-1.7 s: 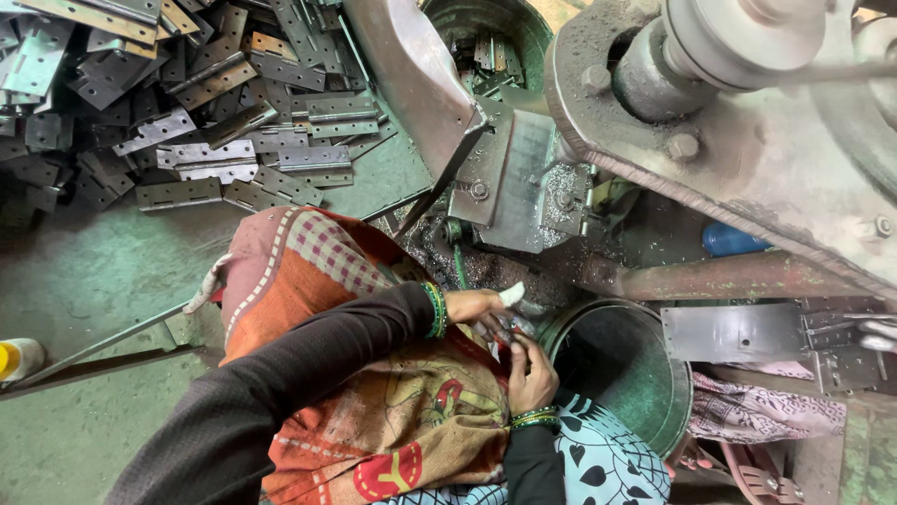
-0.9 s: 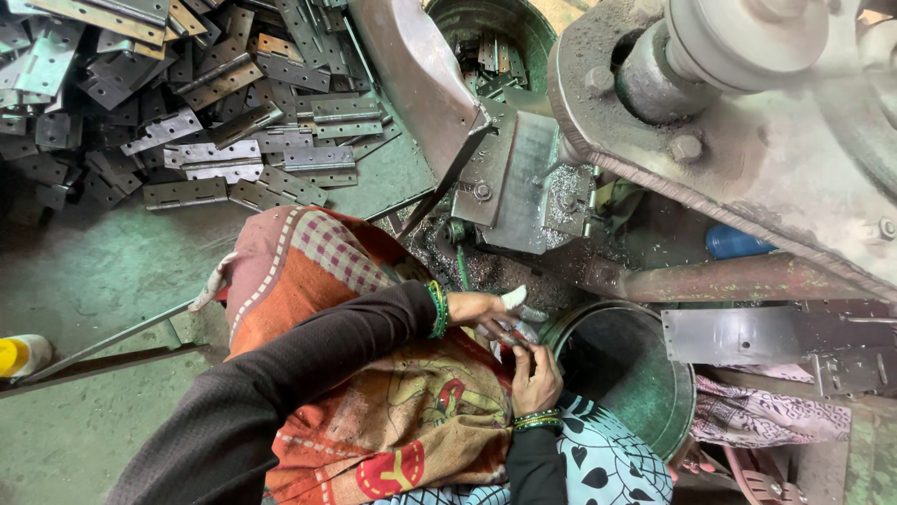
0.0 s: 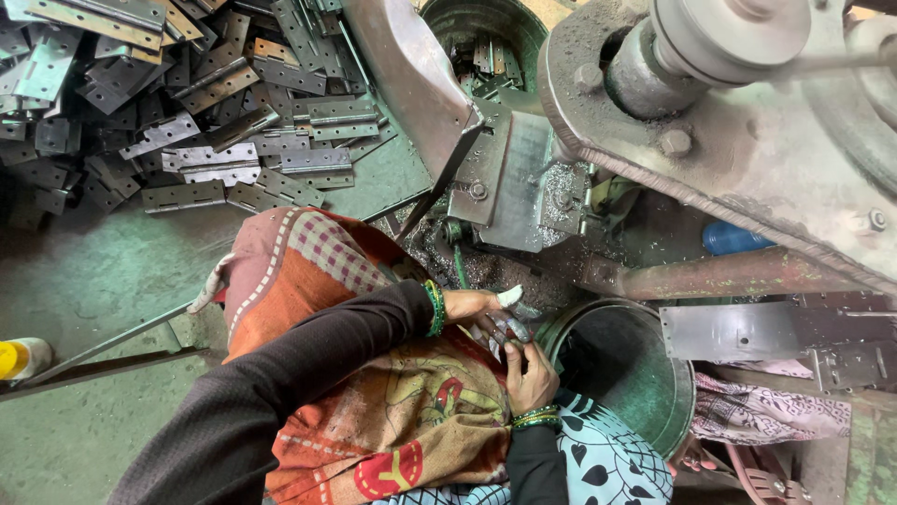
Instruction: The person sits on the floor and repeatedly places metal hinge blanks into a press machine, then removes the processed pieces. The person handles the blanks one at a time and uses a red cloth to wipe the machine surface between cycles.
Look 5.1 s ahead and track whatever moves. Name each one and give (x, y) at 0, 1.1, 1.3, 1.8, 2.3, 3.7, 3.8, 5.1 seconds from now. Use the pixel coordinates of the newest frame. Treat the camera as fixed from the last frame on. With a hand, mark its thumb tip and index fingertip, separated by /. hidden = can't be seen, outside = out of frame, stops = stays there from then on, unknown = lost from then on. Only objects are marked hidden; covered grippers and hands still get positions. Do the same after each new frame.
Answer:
left hand: (508, 310)/(520, 324) (479, 296)/(495, 294) (483, 304)/(495, 307) (471, 297)/(481, 290) (450, 321)/(470, 307) (438, 288)/(445, 265) stops
right hand: (511, 347)/(516, 350) (484, 328)/(485, 325) (485, 332)/(487, 337) (464, 328)/(470, 332) (463, 328)/(468, 323) (451, 340)/(486, 323) (452, 339)/(488, 323) (454, 340)/(498, 323)

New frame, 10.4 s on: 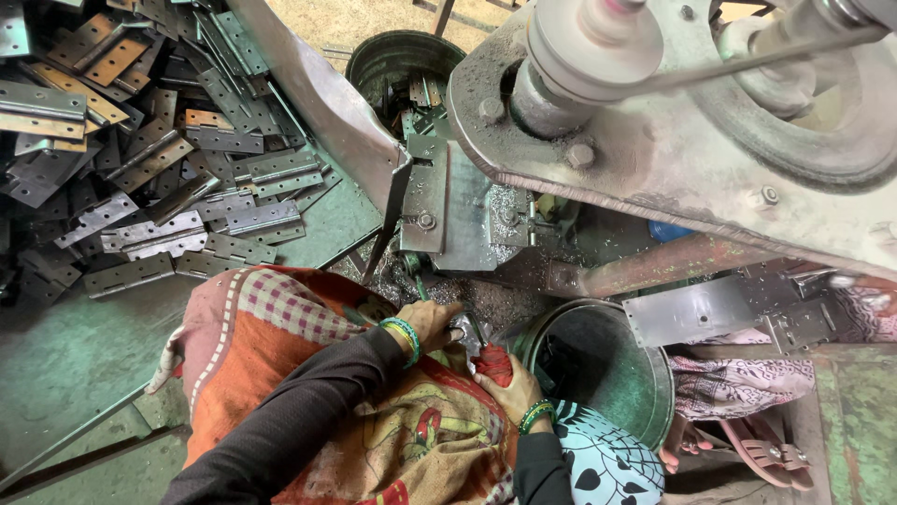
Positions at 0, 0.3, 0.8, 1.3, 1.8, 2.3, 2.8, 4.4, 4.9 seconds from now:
lever handle wrapped in red cloth: (493, 365) (493, 365) (492, 366) (489, 368) (474, 362) (467, 357) stops
left hand: (459, 334)/(461, 307) (458, 335)/(459, 309) (458, 336)/(460, 311) (452, 334)/(457, 312) (350, 256)/(353, 228) (296, 208)/(284, 162) (302, 203)/(282, 172) (326, 180)/(311, 172) (341, 198)/(328, 189)
right hand: (476, 379)/(515, 353) (476, 379)/(515, 353) (474, 380)/(511, 355) (471, 382)/(496, 359) (456, 375)/(484, 350) (451, 371)/(483, 348) stops

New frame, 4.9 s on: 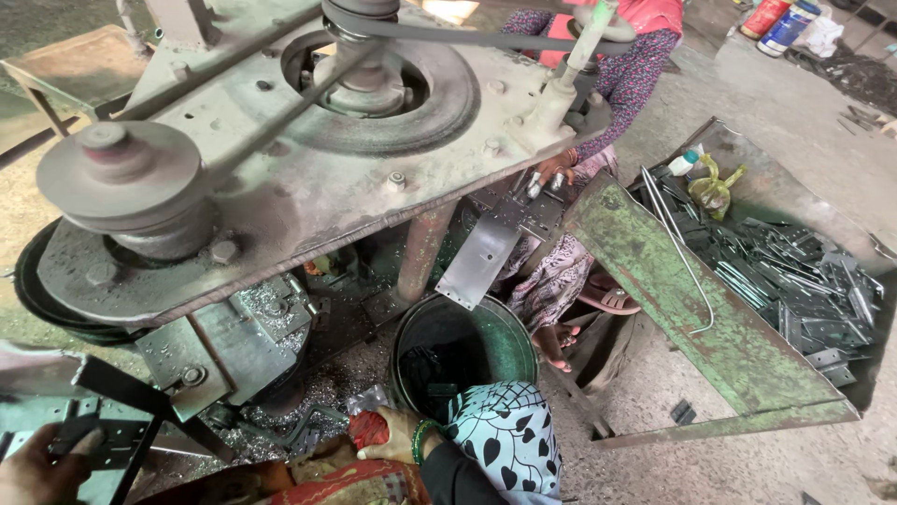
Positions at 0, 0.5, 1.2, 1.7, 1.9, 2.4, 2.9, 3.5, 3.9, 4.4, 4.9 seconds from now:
lever handle wrapped in red cloth: (369, 429) (372, 420) (380, 401) (390, 403) (392, 390) (393, 400) (390, 405) (388, 405) (387, 385) (385, 390) (386, 408)
steel hinge blank: (101, 442) (167, 432) (269, 333) (270, 324) (269, 323) (268, 315) (267, 321) (259, 308) (254, 302) stops
left hand: (111, 414)/(90, 415) (174, 447)/(159, 442) (287, 351)/(244, 332) (288, 349)/(248, 321) (292, 353)/(253, 324) (281, 347)/(261, 324) (276, 353)/(260, 329) (272, 334)/(248, 311) (264, 329)/(248, 309) (255, 329)/(243, 305) (257, 327)/(244, 306)
right hand: (360, 457)/(381, 407) (363, 446)/(368, 409) (376, 421)/(383, 387) (386, 421)/(399, 386) (391, 406)/(405, 373) (387, 416)/(402, 380) (384, 422)/(397, 381) (385, 420)/(399, 380) (392, 406)/(406, 375) (383, 406)/(400, 373) (384, 427)/(396, 392)

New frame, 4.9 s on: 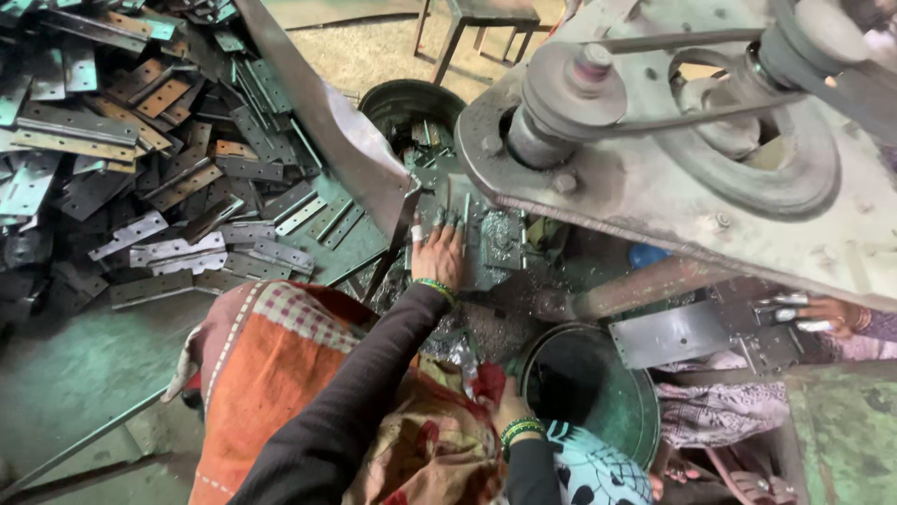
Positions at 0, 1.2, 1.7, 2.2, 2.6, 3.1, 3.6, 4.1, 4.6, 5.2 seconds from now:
lever handle wrapped in red cloth: (488, 383) (481, 384) (485, 372) (472, 375) (476, 375) (481, 378) (495, 368) (496, 367) (487, 377) (484, 378)
steel hinge blank: (465, 222) (456, 209) (465, 263) (461, 232) (462, 256) (454, 240) (460, 228) (458, 221) (460, 216) (450, 205)
left hand: (454, 246)/(457, 224) (456, 228)/(457, 200) (453, 301)/(446, 262) (456, 246)/(454, 229) (459, 282)/(452, 235) (461, 262)/(448, 225) (456, 257)/(454, 230) (448, 247)/(451, 227) (450, 250)/(449, 227) (445, 253)/(449, 234)
right hand: (477, 396)/(503, 378) (472, 397)/(501, 372) (475, 385)/(502, 367) (461, 386)/(489, 370) (466, 387)/(491, 376) (476, 386)/(500, 369) (490, 385)/(515, 368) (492, 386)/(517, 372) (483, 393)/(508, 371) (479, 393)/(502, 373)

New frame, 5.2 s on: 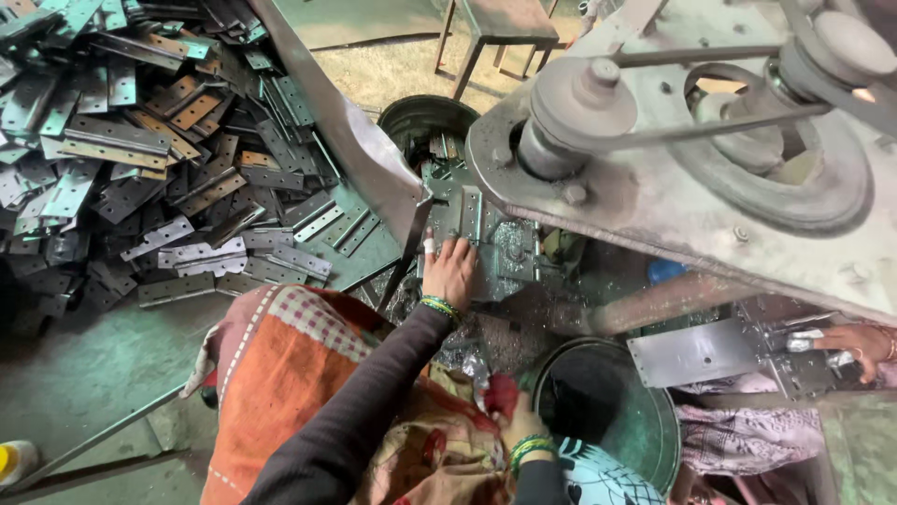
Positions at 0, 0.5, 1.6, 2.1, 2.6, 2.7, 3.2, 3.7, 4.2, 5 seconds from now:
lever handle wrapped in red cloth: (500, 394) (491, 390) (498, 391) (502, 394) (503, 396) (503, 396) (501, 394) (500, 392) (509, 391) (520, 372)
steel hinge blank: (469, 219) (452, 256) hidden hidden hidden hidden hidden hidden hidden hidden
steel hinge blank: (314, 223) (314, 223) (311, 211) (317, 217) (337, 219) (338, 222) (344, 228) (472, 279) (471, 266) (483, 261)
left hand: (463, 266)/(468, 248) (456, 274)/(461, 252) (330, 239)/(332, 238) (343, 265)/(342, 238) (346, 218)/(324, 200) (344, 220)/(328, 204) (354, 225)/(332, 211) (463, 252)/(451, 231) (485, 295)/(468, 251) (480, 296)/(470, 259)
right hand: (495, 409)/(519, 390) (479, 401)/(507, 384) (477, 396)/(504, 377) (488, 408)/(514, 390) (489, 410)/(513, 394) (489, 409)/(511, 392) (487, 406)/(514, 389) (489, 406)/(512, 393) (500, 406)/(523, 389) (516, 384)/(542, 379)

